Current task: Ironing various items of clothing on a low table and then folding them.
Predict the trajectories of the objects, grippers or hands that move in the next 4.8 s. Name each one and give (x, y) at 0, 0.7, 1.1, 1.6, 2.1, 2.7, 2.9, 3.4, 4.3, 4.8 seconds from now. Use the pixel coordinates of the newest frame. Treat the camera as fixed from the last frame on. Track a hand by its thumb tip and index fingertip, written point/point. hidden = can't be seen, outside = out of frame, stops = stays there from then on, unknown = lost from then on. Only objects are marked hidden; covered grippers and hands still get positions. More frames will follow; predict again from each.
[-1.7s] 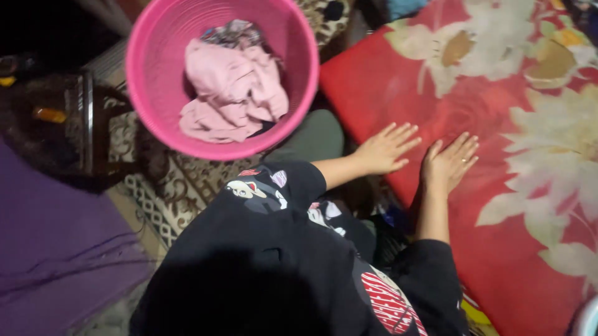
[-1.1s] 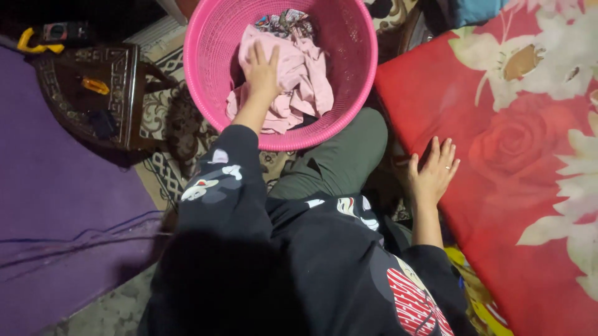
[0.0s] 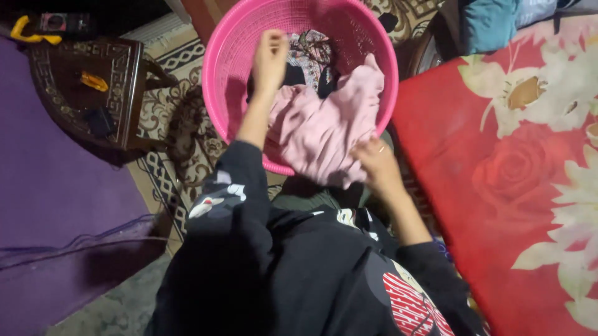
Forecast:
pink garment: (327, 126) (310, 126) (325, 120) stops
black dress with colorful patterned borders: (306, 61) (279, 31) (311, 93) outside (540, 264) (587, 289) (597, 333) outside (573, 264) (569, 259)
left hand: (290, 44)/(284, 41) (244, 21)/(238, 8) (224, 0)/outside (566, 226)/(585, 211) (468, 260)/(503, 255) (525, 253)/(512, 251) (536, 240)/(528, 246) outside (443, 169)/(443, 159) (471, 221)/(477, 217)
right hand: (355, 169)/(357, 149) (326, 176)/(320, 153) (331, 177)/(331, 141) (506, 238)/(523, 225) (528, 324)/(532, 319) (500, 288)/(508, 282) outside outside outside (511, 328)/(526, 335)

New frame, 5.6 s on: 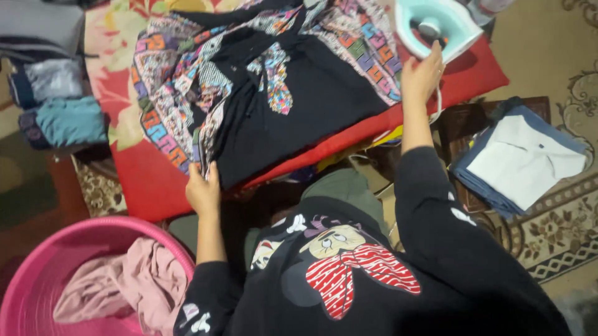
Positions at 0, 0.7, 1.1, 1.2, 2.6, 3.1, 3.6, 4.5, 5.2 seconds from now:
black dress with colorful patterned borders: (271, 89) (271, 78) (271, 77) (272, 77) (255, 92) (252, 90) (255, 87) (253, 84) (247, 83)
clear spray bottle with white trigger: (490, 8) (490, 8) (490, 8) (490, 8) (490, 8) outside (578, 96) (287, 205) (293, 203)
left hand: (213, 162)/(200, 167) (210, 164)/(202, 173) (206, 165)/(201, 177) (198, 167)/(196, 174) (206, 141)/(192, 144) (198, 149)/(188, 152) (207, 143)/(181, 139) (297, 211)/(289, 178) (239, 94)/(228, 66)
right hand: (412, 56)/(436, 40) (400, 53)/(419, 25) (405, 55)/(423, 25) (413, 61)/(424, 34) outside outside outside (281, 168)/(262, 152) (300, 159)/(287, 145)

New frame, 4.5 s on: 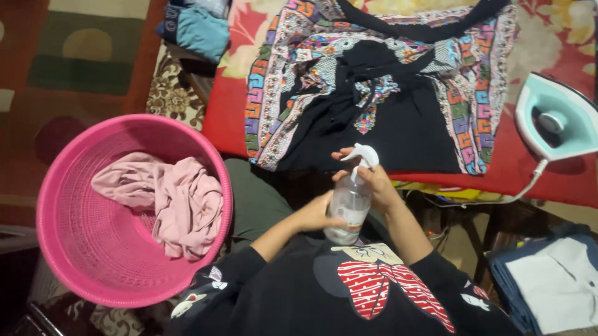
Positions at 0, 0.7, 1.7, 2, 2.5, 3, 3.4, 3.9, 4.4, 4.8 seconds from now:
black dress with colorful patterned borders: (378, 89) (370, 86) (366, 82) (365, 84) (361, 94) (362, 100) stops
clear spray bottle with white trigger: (349, 203) (360, 206) (329, 141) (331, 154) (355, 186) (380, 200) (444, 148) (454, 164) (445, 196) (461, 113)
left hand: (345, 215)/(350, 184) (346, 92)/(353, 65) (288, 76)/(290, 79) (289, 71)/(293, 72) (318, 112)/(314, 90) (326, 134)/(320, 108) stops
right hand: (362, 169)/(346, 149) (377, 172)/(365, 155) (327, 96)/(316, 91) (326, 111)/(318, 105) (352, 147)/(347, 141) (382, 157)/(375, 158) (456, 107)/(447, 103) (468, 125)/(460, 123) (454, 156)/(446, 153) (479, 67)/(470, 75)

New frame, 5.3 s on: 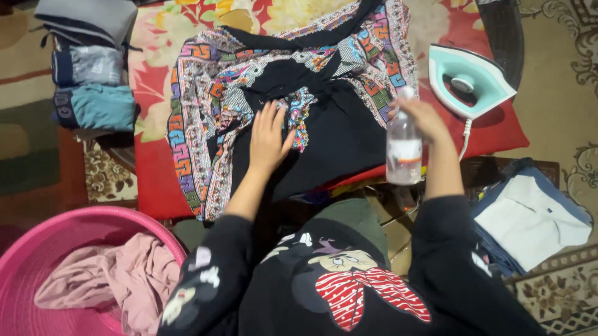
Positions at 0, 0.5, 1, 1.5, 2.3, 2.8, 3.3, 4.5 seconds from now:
black dress with colorful patterned borders: (294, 110) (297, 102) (288, 127) (302, 124) (295, 141) (299, 146) (304, 160) (306, 165)
clear spray bottle with white trigger: (405, 143) (349, 145) (327, 148) (304, 189) (375, 170) (425, 231) (409, 187) (394, 211)
left hand: (293, 130)/(279, 103) (298, 89)/(279, 76) (338, 252)/(338, 236) (337, 256)/(339, 240) (337, 256)/(327, 227) (332, 257)/(320, 242) (331, 265)/(321, 260) (329, 276)/(319, 272)
right hand: (397, 101)/(389, 103) (339, 105)/(333, 95) (303, 108)/(292, 93) (264, 159)/(266, 160) (344, 133)/(344, 134) (394, 207)/(392, 199) (399, 150)/(394, 147) (372, 186)/(363, 172)

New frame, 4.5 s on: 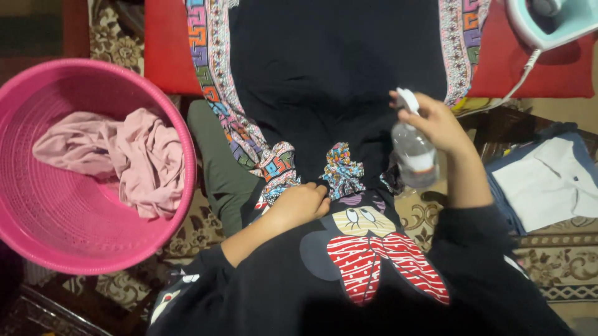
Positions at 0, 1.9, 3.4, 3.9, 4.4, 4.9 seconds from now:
black dress with colorful patterned borders: (332, 79) outside outside stops
clear spray bottle with white trigger: (413, 149) outside (307, 62) (341, 104) (410, 89) (432, 119)
left hand: (328, 201)/(319, 196) outside (255, 72)/(234, 46) (286, 37)/(280, 8) (334, 77)/(334, 43) (263, 107)/(264, 77)
right hand: (397, 118)/(391, 102) outside (290, 8)/(288, 11) (326, 56)/(321, 50) (419, 37)/(418, 23) (456, 69)/(459, 69)

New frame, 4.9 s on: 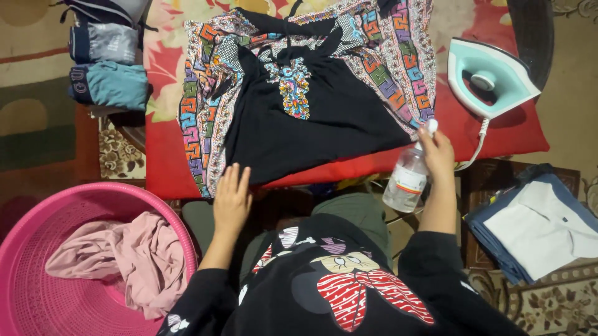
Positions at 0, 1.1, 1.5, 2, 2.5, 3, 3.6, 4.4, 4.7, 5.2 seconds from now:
black dress with colorful patterned borders: (308, 98) (317, 138) (320, 130) (320, 130) (320, 130) (320, 130) (321, 134) (325, 148) (324, 152) (331, 157)
clear spray bottle with white trigger: (409, 175) (505, 66) (411, 134) (405, 218) (436, 196) (342, 189) (275, 173) (325, 225) (367, 225) (353, 235)
left hand: (249, 191)/(247, 166) (107, 43)/(74, 25) (271, 130)/(251, 103) (276, 138)/(263, 117) (293, 161)/(283, 137) (279, 173)/(268, 153) (212, 185)/(198, 178) (195, 182)/(193, 182) (187, 183)/(185, 183) (192, 182)/(188, 181)
right hand: (420, 131)/(422, 129) outside (424, 84)/(407, 73) (405, 177)/(399, 169) (451, 155)/(448, 146) (333, 150)/(326, 141) (245, 139)/(244, 137) (291, 214)/(287, 200) (336, 212)/(333, 194) (324, 222)/(320, 205)

